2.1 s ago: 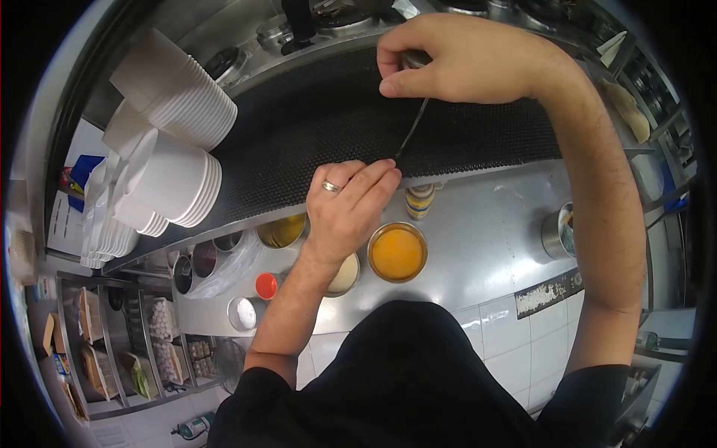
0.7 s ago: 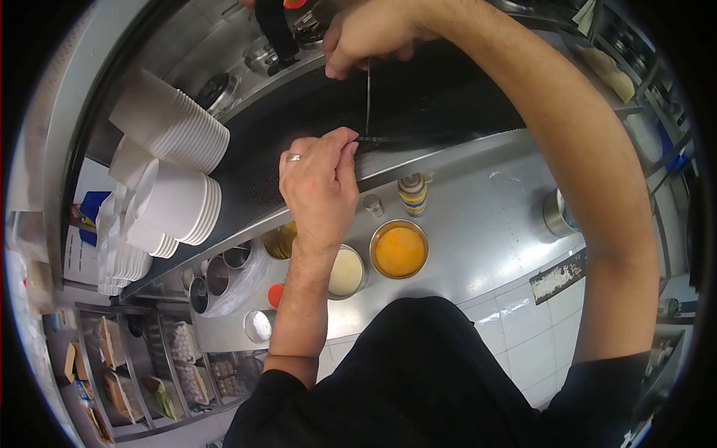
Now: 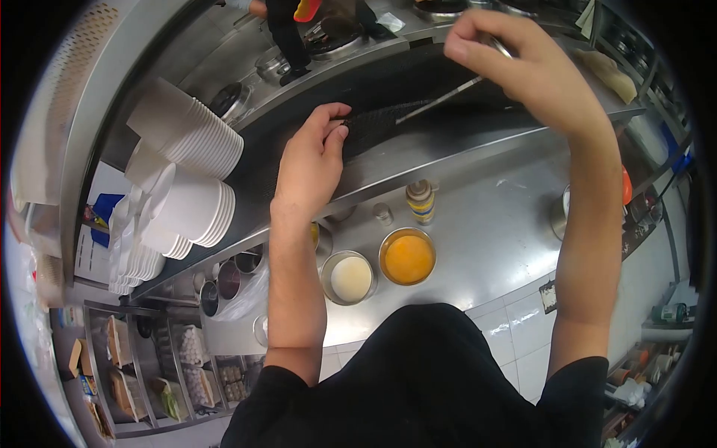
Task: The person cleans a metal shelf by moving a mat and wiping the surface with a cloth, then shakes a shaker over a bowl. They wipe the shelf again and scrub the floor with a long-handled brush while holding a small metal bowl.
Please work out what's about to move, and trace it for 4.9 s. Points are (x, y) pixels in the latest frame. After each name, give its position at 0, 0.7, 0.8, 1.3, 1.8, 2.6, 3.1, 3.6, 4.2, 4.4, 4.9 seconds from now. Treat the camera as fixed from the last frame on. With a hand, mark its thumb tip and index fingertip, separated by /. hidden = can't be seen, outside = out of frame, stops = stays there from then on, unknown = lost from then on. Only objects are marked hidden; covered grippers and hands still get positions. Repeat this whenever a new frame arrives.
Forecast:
black textured rubber mat: (381, 106) (375, 118) (376, 121) (374, 125) (348, 125) (340, 139) (338, 137) (337, 134) (330, 136) (329, 130) (360, 111)
metal dial probe thermometer: (470, 82) (407, 75) (401, 72) (374, 73) (385, 86) (363, 105) (346, 60) (360, 68) (359, 92) (353, 88) (448, 55)
left hand: (343, 130)/(345, 112) (349, 134)/(349, 122) (348, 135)/(349, 123) (352, 138)/(353, 126) (361, 181)/(370, 167) (362, 194)/(363, 194) (362, 196)/(363, 199) (366, 195)/(363, 202) (363, 197)/(362, 200) (359, 184)/(361, 178) (344, 137)/(340, 135)
right hand: (452, 52)/(464, 55) (383, 53)/(401, 60) (371, 60)/(389, 70) (338, 64)/(365, 70) (342, 88)/(369, 78) (333, 109)/(356, 92) (330, 84)/(353, 76) (337, 99)/(350, 80) (351, 113)/(354, 95) (340, 109)/(351, 90) (423, 31)/(434, 35)

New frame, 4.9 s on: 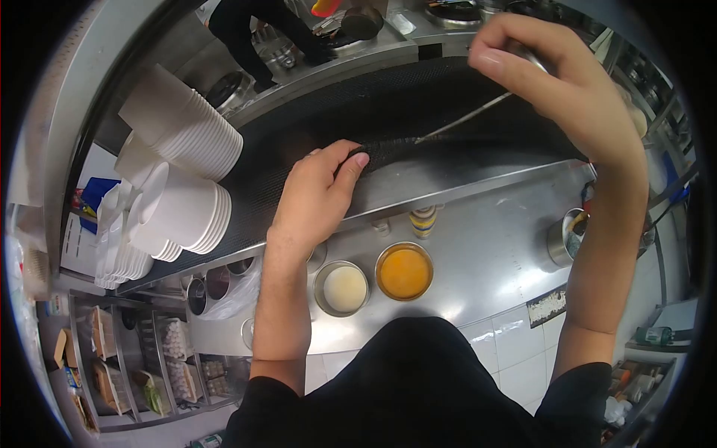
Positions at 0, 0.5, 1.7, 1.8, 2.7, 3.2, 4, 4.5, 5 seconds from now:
black textured rubber mat: (381, 129) (391, 123) (383, 130) (379, 133) (382, 139) (380, 138) (379, 139) (382, 138) (376, 144)
metal dial probe thermometer: (502, 95) (509, 191) (480, 212) (477, 213) (436, 171) (435, 169) (411, 193) (445, 154) (569, 264)
left hand: (362, 157)/(355, 152) (369, 157)/(362, 147) (369, 157)/(366, 142) (370, 157)/(366, 143) (371, 162)/(372, 148) (371, 160)/(367, 148) (371, 163)/(366, 149) (373, 166)/(372, 149) (404, 250)/(395, 197)
right hand: (482, 63)/(487, 65) (482, 183)/(491, 184) (456, 198)/(466, 195) (454, 199)/(464, 198) (425, 166)/(429, 151) (413, 163)/(432, 151) (396, 183)/(399, 173) (424, 150)/(444, 133) (547, 271)/(562, 261)

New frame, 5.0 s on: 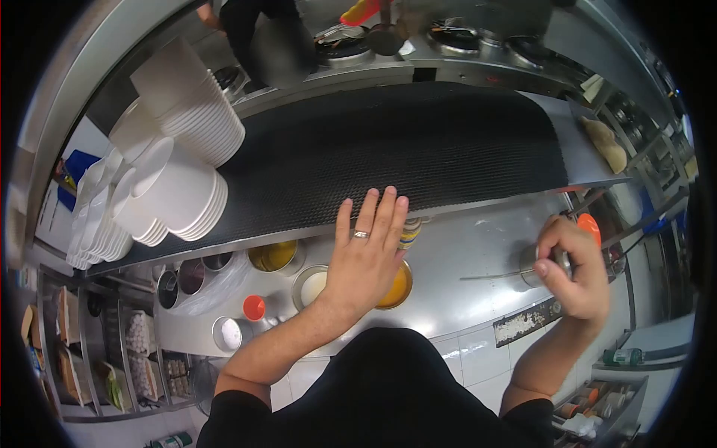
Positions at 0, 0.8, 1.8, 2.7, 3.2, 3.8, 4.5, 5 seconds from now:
black textured rubber mat: (387, 151) (390, 152) (367, 154) (361, 158) stops
metal dial probe thermometer: (555, 264) (545, 187) (419, 92) (401, 98) (391, 99) (380, 96) (385, 100) (385, 104)
left hand: (399, 253)/(400, 201) (357, 93)/(354, 85) (361, 73)/(357, 77) (364, 70)/(356, 72) stops
right hand: (536, 269)/(548, 262) (531, 184)/(549, 163) (404, 93)/(412, 75) (387, 98)/(392, 80) (378, 99)/(381, 82) (372, 94)/(368, 76) (374, 98)/(373, 83) (375, 102)/(374, 87)

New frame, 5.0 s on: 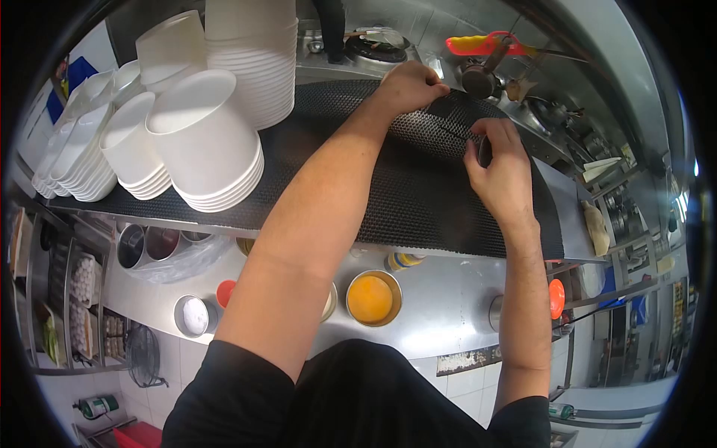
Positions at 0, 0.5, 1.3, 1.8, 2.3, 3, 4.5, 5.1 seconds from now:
metal dial probe thermometer: (482, 150) (450, 164) (489, 163) (467, 163) (463, 160) (476, 157) (453, 155) (461, 166)
right hand: (473, 143)/(480, 130) (448, 157)/(452, 138) (481, 152)/(488, 137) (459, 155)/(466, 141) (457, 151)/(462, 137) (467, 149)/(474, 131) (448, 149)/(452, 132) (453, 157)/(459, 142)

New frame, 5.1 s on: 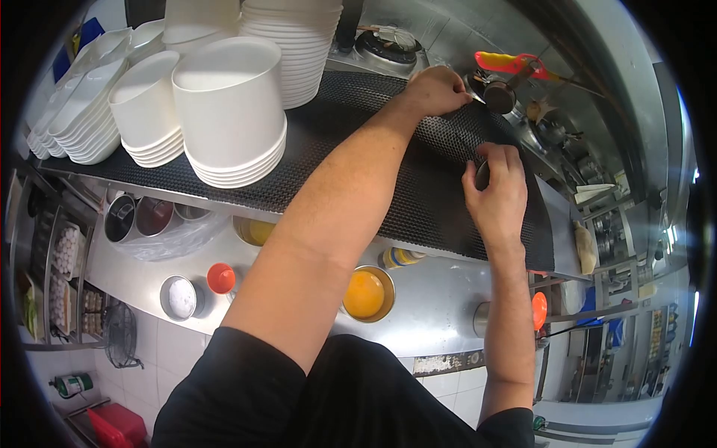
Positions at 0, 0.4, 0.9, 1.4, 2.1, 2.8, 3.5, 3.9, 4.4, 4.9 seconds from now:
metal dial probe thermometer: (481, 174) (478, 171) (477, 170) (462, 159) (512, 168) (488, 164) (510, 168) (508, 159) (503, 151) (513, 146)
right hand: (474, 164)/(482, 151) (472, 162)/(479, 148) (470, 162)/(478, 147) (457, 152)/(464, 138) (503, 157)/(514, 147) (485, 154)/(494, 141) (503, 157)/(515, 146) (502, 151)/(512, 141) (495, 143)/(506, 131) (505, 136)/(516, 126)

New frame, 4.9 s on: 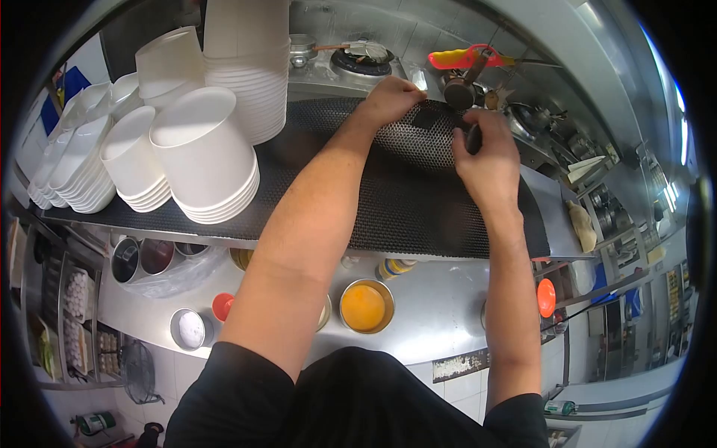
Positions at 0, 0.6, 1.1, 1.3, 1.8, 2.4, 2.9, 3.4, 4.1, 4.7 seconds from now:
metal dial probe thermometer: (472, 139) (495, 156) (478, 150) (479, 149) (479, 150) (477, 150) (473, 148) (460, 135) (445, 129) (449, 135)
right hand: (461, 131)/(471, 118) (483, 149)/(492, 136) (466, 142)/(474, 129) (466, 141)/(474, 128) (466, 142)/(474, 129) (465, 141)/(473, 128) (461, 141)/(470, 127) (449, 131)/(456, 118) (432, 128)/(442, 115) (434, 132)/(450, 125)

